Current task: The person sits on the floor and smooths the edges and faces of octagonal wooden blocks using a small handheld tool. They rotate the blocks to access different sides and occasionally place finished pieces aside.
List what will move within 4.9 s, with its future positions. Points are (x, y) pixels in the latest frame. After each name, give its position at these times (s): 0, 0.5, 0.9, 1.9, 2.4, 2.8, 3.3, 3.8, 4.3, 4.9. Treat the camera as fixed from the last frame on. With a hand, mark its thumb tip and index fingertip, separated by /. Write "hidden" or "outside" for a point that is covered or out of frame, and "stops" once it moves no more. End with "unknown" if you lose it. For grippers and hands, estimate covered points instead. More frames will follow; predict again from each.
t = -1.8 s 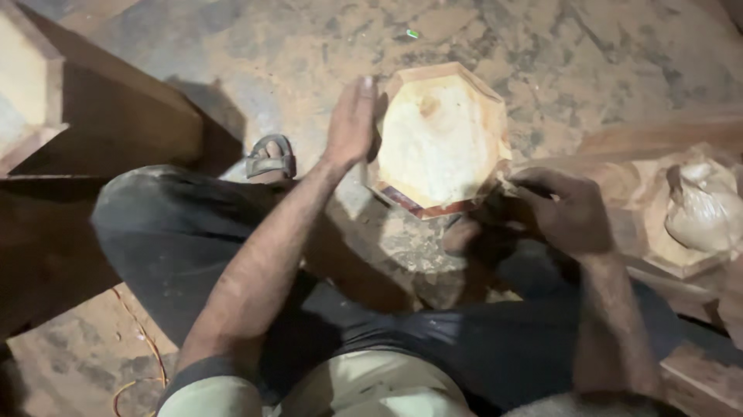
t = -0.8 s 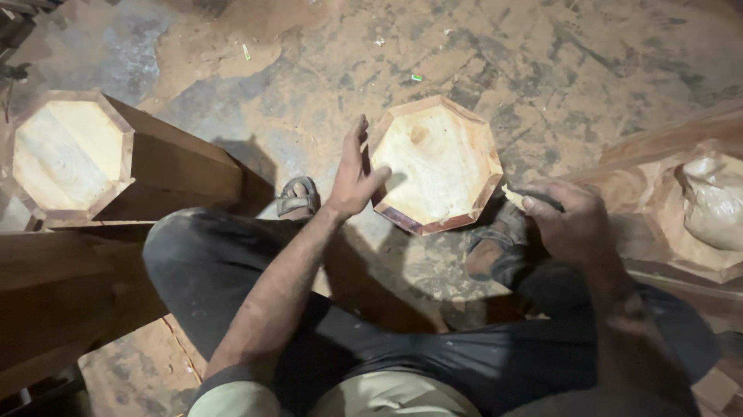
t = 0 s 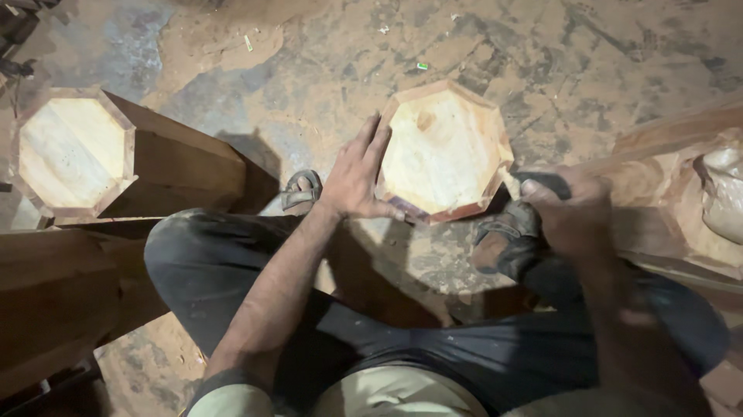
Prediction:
octagonal wooden block: (442, 152) (460, 112) (458, 97) (419, 131) (421, 132) (420, 125) (420, 125) (420, 125) (436, 131) (432, 102)
small dark putty scraper: (535, 185) (575, 180) (595, 171) (604, 174) (514, 169) (453, 171) (365, 182) (382, 171) (453, 192) (431, 146)
left hand: (405, 217)/(382, 125) (450, 128)/(420, 40) (454, 44)/(397, 5) (361, 143)/(312, 128) (362, 149)/(322, 129) (326, 155)/(312, 127) (433, 317)/(435, 294) (401, 219)/(378, 222) (381, 168)/(361, 171) (367, 120)/(352, 131)
right hand: (527, 187)/(527, 173) (570, 181)/(572, 172) (589, 174)/(591, 165) (599, 176)/(595, 183) (508, 172)/(509, 169) (451, 170)/(460, 164) (372, 189)/(360, 174) (379, 165)/(379, 154) (448, 199)/(450, 188) (428, 151)/(432, 143)

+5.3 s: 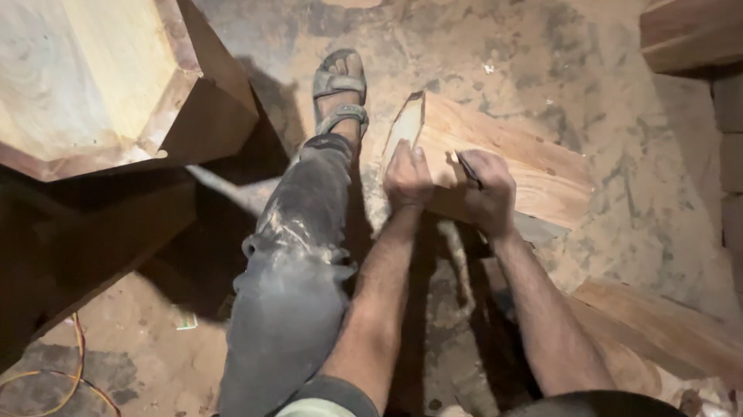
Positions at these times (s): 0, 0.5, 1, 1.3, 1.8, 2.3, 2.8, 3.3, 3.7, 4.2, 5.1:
octagonal wooden block: (493, 160) (502, 155) (503, 153) (487, 157) (486, 177) (487, 183) stops
small dark putty scraper: (467, 169) (445, 130) (455, 133) (466, 142) (496, 167) (465, 178) (458, 193) (419, 196) (447, 193) (467, 198) (434, 205)
left hand: (419, 144)/(406, 132) (430, 136)/(417, 127) (434, 137)/(421, 127) (430, 141)/(419, 131) (413, 169)/(406, 153) (389, 159)/(389, 157) (416, 164)/(397, 164) (389, 160)/(394, 160) stops
right hand: (461, 172)/(460, 158) (447, 144)/(440, 116) (466, 137)/(453, 119) (474, 142)/(462, 132) (497, 169)/(494, 156) (464, 179)/(461, 168) (456, 184)/(461, 174) (405, 188)/(418, 175) (443, 177)/(448, 173) (459, 189)/(459, 182) (432, 206)/(431, 179)

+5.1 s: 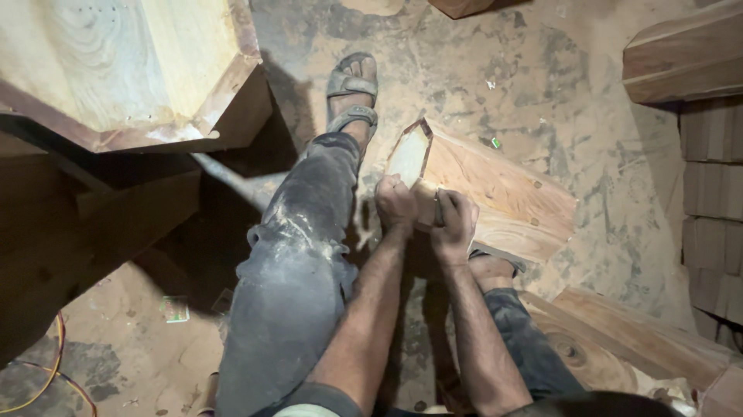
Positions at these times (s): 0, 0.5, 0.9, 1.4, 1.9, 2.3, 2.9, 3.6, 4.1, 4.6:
small dark putty scraper: (439, 207) (432, 206) (434, 209) (432, 187) (452, 203) (423, 201) (444, 215) (450, 219) (456, 223) (480, 228)
left hand: (398, 167)/(399, 163) (398, 168)/(398, 164) (396, 165)/(399, 162) (396, 165)/(398, 162) (400, 166)/(400, 162) (397, 169)/(395, 162) (391, 175)/(392, 166) (382, 175)/(382, 168) stops
right hand: (435, 208)/(438, 182) (407, 213)/(430, 179) (434, 215)/(435, 186) (427, 179)/(427, 176) (451, 186)/(466, 185) (419, 193)/(424, 179) (442, 225)/(449, 195) (445, 225)/(457, 202) (449, 233)/(463, 208) (471, 237)/(484, 214)

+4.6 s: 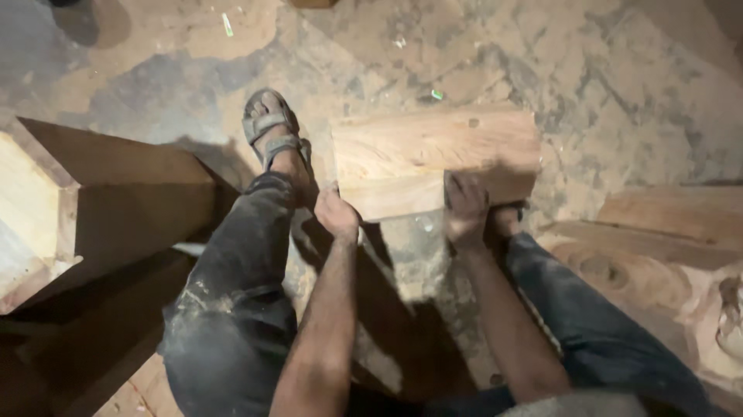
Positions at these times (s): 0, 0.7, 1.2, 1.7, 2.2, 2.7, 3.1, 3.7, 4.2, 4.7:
small dark putty scraper: (448, 186) (387, 181) (464, 182) (359, 195) (415, 195) (453, 158) (341, 192) (526, 246) (509, 221) (448, 198)
left hand: (329, 183)/(337, 177) (331, 183)/(334, 173) (333, 183)/(337, 174) (334, 181)/(339, 173) (335, 185)/(338, 174) (336, 184)/(339, 174) (342, 181)/(346, 176) (302, 162)/(327, 170) (292, 166)/(322, 174) (302, 168)/(328, 174)
right hand: (444, 200)/(444, 172) (388, 179)/(381, 180) (459, 173)/(469, 163) (362, 190)/(363, 178) (420, 175)/(438, 163) (452, 155)/(450, 153) (332, 198)/(346, 188) (523, 248)/(524, 239) (501, 223)/(501, 212) (457, 210)/(448, 190)

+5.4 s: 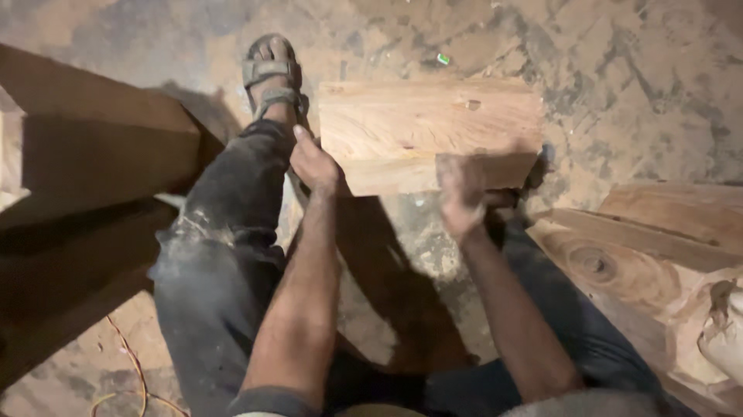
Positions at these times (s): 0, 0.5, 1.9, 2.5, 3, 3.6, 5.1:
octagonal wooden block: (430, 136) (434, 132) (430, 146) (417, 141) (423, 165) (432, 184) (411, 186)
small dark putty scraper: (441, 169) (441, 178) (474, 264) (480, 268) (488, 278) (485, 266) (516, 213)
left hand: (297, 127)/(320, 134) (301, 125)/(322, 136) (302, 136)/(327, 142) (298, 91)/(304, 122) (317, 160)/(321, 163) (326, 187)/(333, 178) (336, 159)/(322, 155)
right hand: (449, 183)/(444, 158) (442, 181)/(438, 164) (468, 280)/(478, 255) (486, 282)/(480, 267) (493, 281)/(490, 268) (486, 271)/(485, 256) (515, 227)/(513, 210)

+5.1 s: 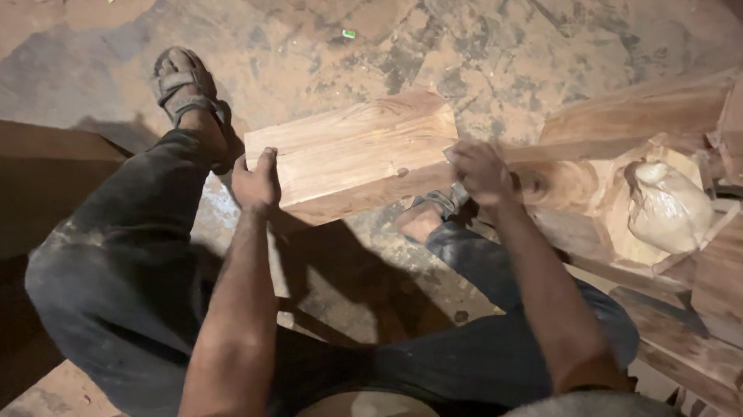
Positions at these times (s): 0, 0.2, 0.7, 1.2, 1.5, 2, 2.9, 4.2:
octagonal wooden block: (352, 159) (353, 160) (353, 156) (358, 154) (369, 169) (381, 172) (365, 181) (378, 176)
small dark putty scraper: (452, 156) (462, 164) (452, 166) (506, 194) (479, 202) (453, 209) (496, 180) (454, 130)
left hand: (268, 149)/(257, 150) (271, 149)/(260, 153) (271, 145)/(259, 150) (267, 139)/(263, 142) (283, 175)/(273, 162) (297, 205)/(281, 187) (299, 237)/(293, 216) (264, 170)/(296, 167)
right hand: (455, 170)/(448, 154) (462, 174)/(456, 160) (456, 168)/(449, 164) (506, 198)/(504, 187) (484, 207)/(479, 192) (453, 214)/(452, 203) (497, 184)/(500, 176) (457, 124)/(448, 117)

